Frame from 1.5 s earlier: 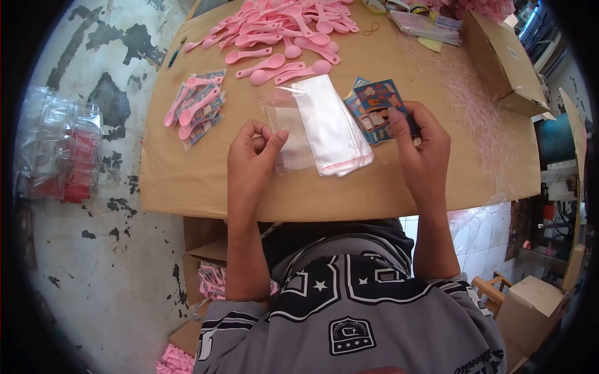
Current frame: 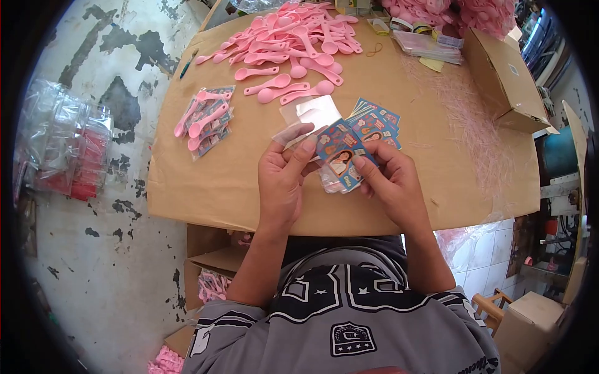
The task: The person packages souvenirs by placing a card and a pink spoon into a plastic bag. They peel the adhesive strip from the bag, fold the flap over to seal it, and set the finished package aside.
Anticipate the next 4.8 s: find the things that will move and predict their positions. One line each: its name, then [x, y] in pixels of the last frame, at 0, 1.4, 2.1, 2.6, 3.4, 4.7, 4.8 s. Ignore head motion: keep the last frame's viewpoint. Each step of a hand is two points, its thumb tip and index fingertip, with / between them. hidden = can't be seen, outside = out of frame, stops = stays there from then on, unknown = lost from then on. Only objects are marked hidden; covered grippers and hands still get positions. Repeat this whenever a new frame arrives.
clear plastic bag: [304, 131] [287, 158] [290, 162] [248, 162] [236, 156] [285, 167] [292, 169]
blue picture card: [343, 154] [311, 166] [290, 161] [243, 159] [228, 154] [278, 152] [286, 154]
pink plastic spoon: hidden hidden hidden hidden [344, 87] [277, 142] [285, 145]
left hand: [308, 141]/[306, 125] [314, 169]/[299, 124] [287, 144]/[296, 116] [223, 138]/[239, 127] [204, 143]/[222, 127] [261, 124]/[293, 111] [269, 122]/[305, 112]
right hand: [358, 159]/[352, 159] [341, 167]/[338, 163] [318, 184]/[337, 165] [362, 99]/[356, 89] [356, 103]/[354, 95] [344, 157]/[328, 137] [328, 165]/[308, 151]

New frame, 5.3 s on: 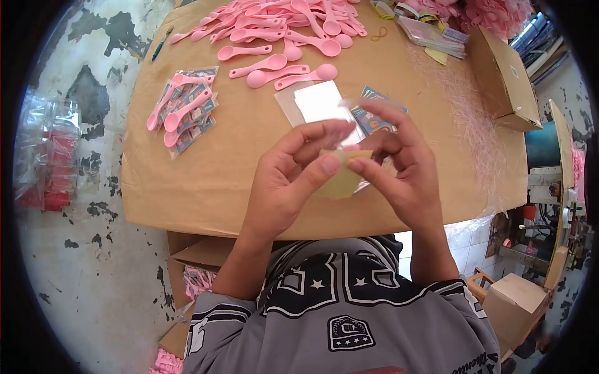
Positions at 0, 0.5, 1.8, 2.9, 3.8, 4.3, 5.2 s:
clear plastic bag: [339, 172] [344, 182] [334, 172] [349, 176] [191, 117] stops
blue picture card: [339, 175] [345, 190] [334, 174] [349, 178] [193, 118] stops
pink plastic spoon: [348, 150] hidden [338, 148] [348, 148] [185, 113] stops
clear plastic bag: hidden hidden hidden hidden [309, 127] [307, 129] [333, 153]
blue picture card: [376, 114] [376, 114] [376, 114] [376, 114] [385, 127] [393, 125] [361, 187]
left hand: [331, 154]/[338, 122] [352, 166]/[348, 120] [322, 153]/[329, 132] [331, 171]/[330, 156] [309, 161]/[307, 138] [312, 157]/[311, 150] [309, 153]/[350, 154]
right hand: [353, 164]/[364, 107] [370, 138]/[373, 117] [398, 154]/[386, 135] [374, 162]/[371, 150] [388, 136]/[406, 125] [412, 113]/[419, 116] [374, 156]/[365, 164]

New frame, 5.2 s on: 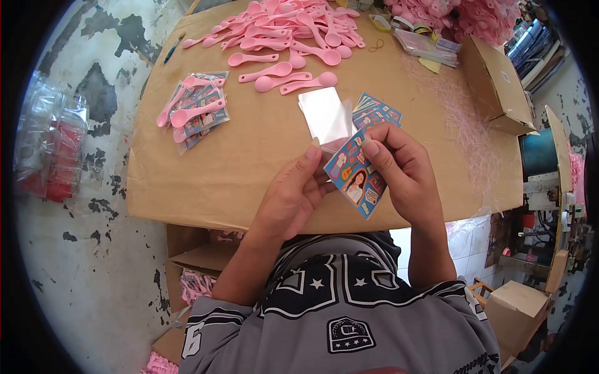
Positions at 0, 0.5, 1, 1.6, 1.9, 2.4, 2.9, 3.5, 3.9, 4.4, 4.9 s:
clear plastic bag: [332, 145] [298, 140] [293, 134] [330, 140] [319, 147] [312, 170] [257, 161] [263, 188] [220, 174] [254, 158] [310, 161]
blue picture card: [358, 174] [392, 137] [355, 142] [332, 137] [321, 144] [303, 164] [255, 160] [250, 185] [205, 175] [249, 158] [303, 152]
pink plastic spoon: [311, 83] [311, 83] [311, 83] [311, 83] [311, 83] [311, 83] [311, 83] [330, 104] [344, 120] [297, 156] [301, 144]
left hand: [311, 142]/[347, 147] [296, 132]/[298, 120] [306, 130]/[308, 117] [333, 143]/[336, 131] [324, 149]/[321, 121] [294, 147]/[291, 105] [235, 133]/[246, 126] [218, 160]/[235, 148] [167, 168]/[181, 146] [212, 148]/[233, 124] [280, 121]/[303, 112]
right hand: [368, 145]/[360, 153] [408, 123]/[399, 119] [371, 149]/[366, 142] [369, 146]/[372, 138] [349, 154]/[344, 142] [322, 179]/[335, 172] [342, 165]/[338, 156] [280, 81]/[270, 77] [377, 114]/[380, 97] [343, 174]/[341, 161] [337, 177]/[351, 141]

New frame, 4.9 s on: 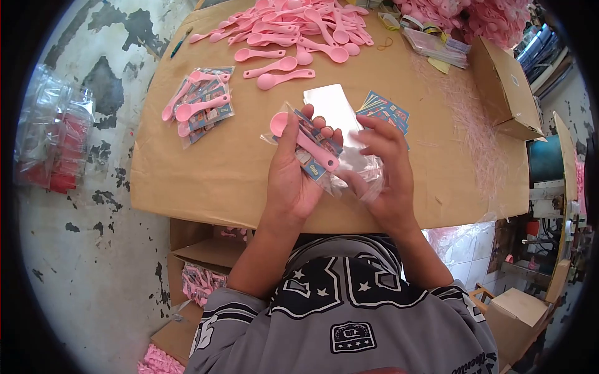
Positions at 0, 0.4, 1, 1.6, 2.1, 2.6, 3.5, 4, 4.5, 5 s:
clear plastic bag: [314, 159] [321, 157] [351, 168] [361, 178] [356, 181] [342, 168] [367, 179] [343, 166] [216, 114] [233, 134]
blue picture card: [307, 150] [311, 144] [350, 176] [362, 190] [356, 186] [342, 171] [366, 180] [343, 169] [221, 115] [235, 135]
pink plastic spoon: [305, 141] [311, 140] [355, 146] [363, 165] [361, 163] [341, 144] [357, 152] [340, 163] [212, 114] [230, 134]
left hand: [284, 117]/[308, 108] [286, 114]/[320, 106] [353, 153]/[357, 124] [366, 173]/[358, 121] [366, 166]/[356, 123] [341, 149]/[344, 127] [339, 163]/[344, 154] [328, 179]/[335, 156] [223, 139]/[220, 99] [448, 162]/[458, 141]
right hand: [340, 176]/[356, 139] [370, 157]/[355, 130] [364, 163]/[373, 114] [384, 132]/[386, 115] [478, 112]/[479, 108] [387, 145]/[382, 142] [387, 152]/[379, 146] [371, 163]/[371, 136] [481, 114]/[487, 103] [525, 236]/[506, 105]

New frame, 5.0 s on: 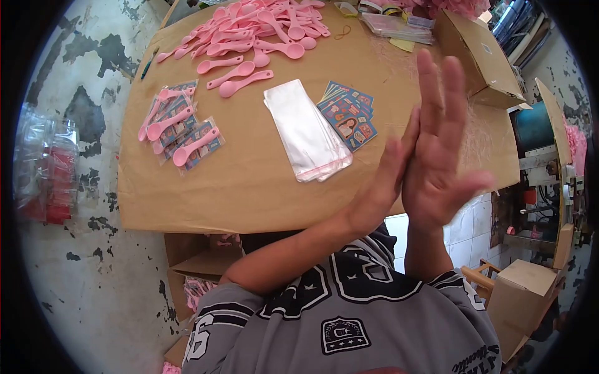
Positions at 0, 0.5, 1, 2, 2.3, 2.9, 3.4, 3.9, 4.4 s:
blue picture card: [350, 122] [350, 122] [350, 122] [398, 108] [399, 111] [360, 116] [347, 131] stops
left hand: [404, 138]/[422, 116] [344, 117]/[350, 96] [281, 139]/[308, 115] [328, 204]/[334, 165] [360, 230]/[371, 202] [334, 200]/[346, 179] [308, 181]/[311, 154] [293, 175]/[297, 143] [293, 177]/[298, 146]
right hand: [505, 208]/[460, 64] [380, 164]/[379, 143] [411, 151]/[413, 136] [405, 121]/[410, 104] [403, 121]/[408, 101] [368, 123]/[372, 101] [344, 165]/[345, 148] [355, 174]/[357, 164] [330, 192]/[329, 171]

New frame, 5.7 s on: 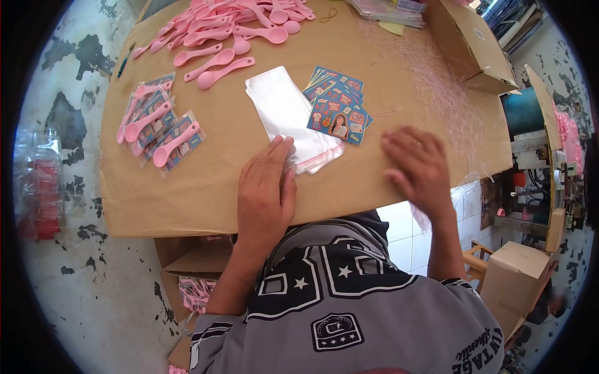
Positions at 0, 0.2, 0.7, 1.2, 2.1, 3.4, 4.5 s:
blue picture card: [337, 121] [337, 121] [337, 121] [337, 121] [337, 102] [350, 92] [306, 151]
clear plastic bag: hidden hidden hidden hidden [291, 124] [275, 163] [266, 136]
left hand: [288, 172]/[289, 144] [289, 172]/[291, 141] [287, 169]/[289, 141] [286, 172]/[287, 138] [287, 168]/[283, 148] [280, 157]/[295, 141] [265, 128]/[272, 105]
right hand: [386, 172]/[389, 142] [417, 142]/[431, 110] [399, 144]/[404, 97] [486, 78]/[458, 68] [348, 131]/[334, 110] [354, 118]/[363, 93] [332, 149]/[332, 136]

